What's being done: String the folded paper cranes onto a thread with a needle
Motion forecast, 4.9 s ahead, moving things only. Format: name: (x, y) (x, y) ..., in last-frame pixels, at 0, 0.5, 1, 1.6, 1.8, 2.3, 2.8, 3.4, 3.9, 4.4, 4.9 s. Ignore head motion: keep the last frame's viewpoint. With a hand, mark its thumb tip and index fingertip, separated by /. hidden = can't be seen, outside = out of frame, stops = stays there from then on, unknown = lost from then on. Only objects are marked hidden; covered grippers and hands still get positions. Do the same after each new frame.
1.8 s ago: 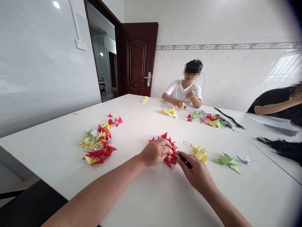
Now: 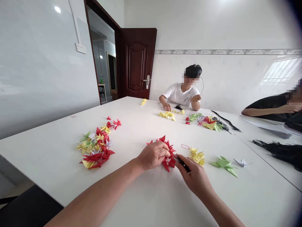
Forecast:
yellow paper crane: (106, 130) (106, 130) (106, 130) (106, 130) (106, 130) (106, 130) (106, 130) (103, 132) (124, 138) (166, 150) (172, 158)
left hand: (166, 154)/(170, 157) (166, 154)/(171, 157) (167, 154)/(171, 157) (167, 155)/(171, 157) (166, 155)/(171, 157) (164, 155)/(169, 158) (149, 141)/(153, 139) (122, 135)/(113, 131) (137, 132)/(140, 130) (167, 152)/(173, 137) (171, 157)/(182, 146)

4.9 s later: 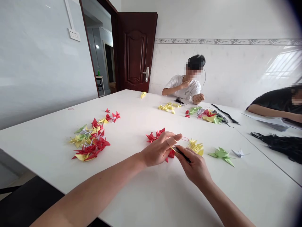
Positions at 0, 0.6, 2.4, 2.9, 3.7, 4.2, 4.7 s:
black thread snips: (182, 154) (181, 153) (214, 149) (211, 149) (206, 148) (187, 151) (192, 151)
red paper crane: hidden hidden hidden hidden hidden (172, 151) (177, 146)
left hand: (170, 148)/(182, 137) (172, 149)/(181, 136) (156, 137)/(160, 131) (120, 131)/(113, 123) (147, 128)/(153, 122) (173, 149)/(182, 138) (178, 153)/(180, 136)
right hand: (177, 153)/(173, 147) (177, 152)/(172, 147) (202, 146)/(204, 150) unknown

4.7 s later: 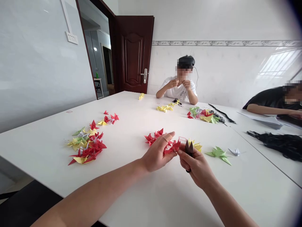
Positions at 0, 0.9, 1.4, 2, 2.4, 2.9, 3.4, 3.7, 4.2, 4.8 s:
black thread snips: (189, 151) (181, 150) (180, 150) (178, 154) (178, 155) (187, 150) (185, 152) (184, 153) stops
red paper crane: (175, 146) (171, 147) (171, 150) (170, 151) (170, 151) hidden hidden hidden hidden hidden
left hand: (176, 153)/(177, 137) (172, 150)/(175, 148) (170, 149)/(175, 144) (170, 151)/(180, 141) (170, 152)/(180, 141) (152, 135)/(156, 121) (152, 134)/(156, 126) (137, 127)/(135, 120) (122, 124)/(117, 121) (122, 125)/(115, 122)
right hand: (178, 150)/(176, 146) (177, 149)/(173, 147) (176, 149)/(172, 148) (174, 153)/(170, 152) (175, 152)/(170, 152) (180, 148)/(179, 146) (178, 149)/(178, 150) stops

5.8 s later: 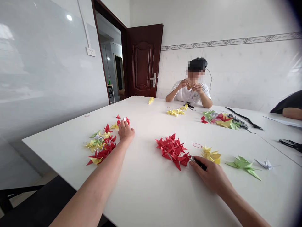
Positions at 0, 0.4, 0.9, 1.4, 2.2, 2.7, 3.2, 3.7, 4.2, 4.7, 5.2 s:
black thread snips: (199, 163) (198, 163) (211, 154) (215, 159) (209, 164) (201, 173) (195, 175) (194, 174) stops
pale blue paper crane: (125, 119) (126, 118) (189, 138) (204, 159) (181, 153) (177, 150) stops
left hand: (131, 128)/(126, 121) (131, 127)/(127, 119) (177, 154)/(183, 139) (189, 174)/(205, 164) (181, 156)/(181, 153) (174, 153)/(177, 150) stops
right hand: (191, 160)/(191, 161) (191, 160)/(190, 161) (203, 151)/(198, 148) (203, 153)/(197, 155) (197, 156)/(194, 154) (197, 172)/(187, 172) (194, 177)/(188, 181) (194, 177)/(187, 180) (195, 175)/(186, 178) (194, 176)/(185, 178) (194, 173)/(184, 173)

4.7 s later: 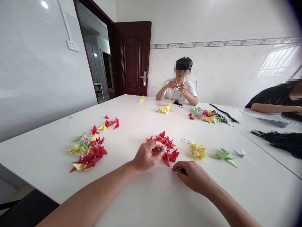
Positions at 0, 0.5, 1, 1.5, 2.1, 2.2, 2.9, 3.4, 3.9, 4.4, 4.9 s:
right hand: (182, 172)/(174, 175) (183, 169)/(173, 170) (184, 171)/(177, 174) (182, 170)/(175, 172) (182, 170)/(173, 169) (182, 170)/(173, 169) (183, 173)/(175, 173) (180, 168)/(172, 166) stops

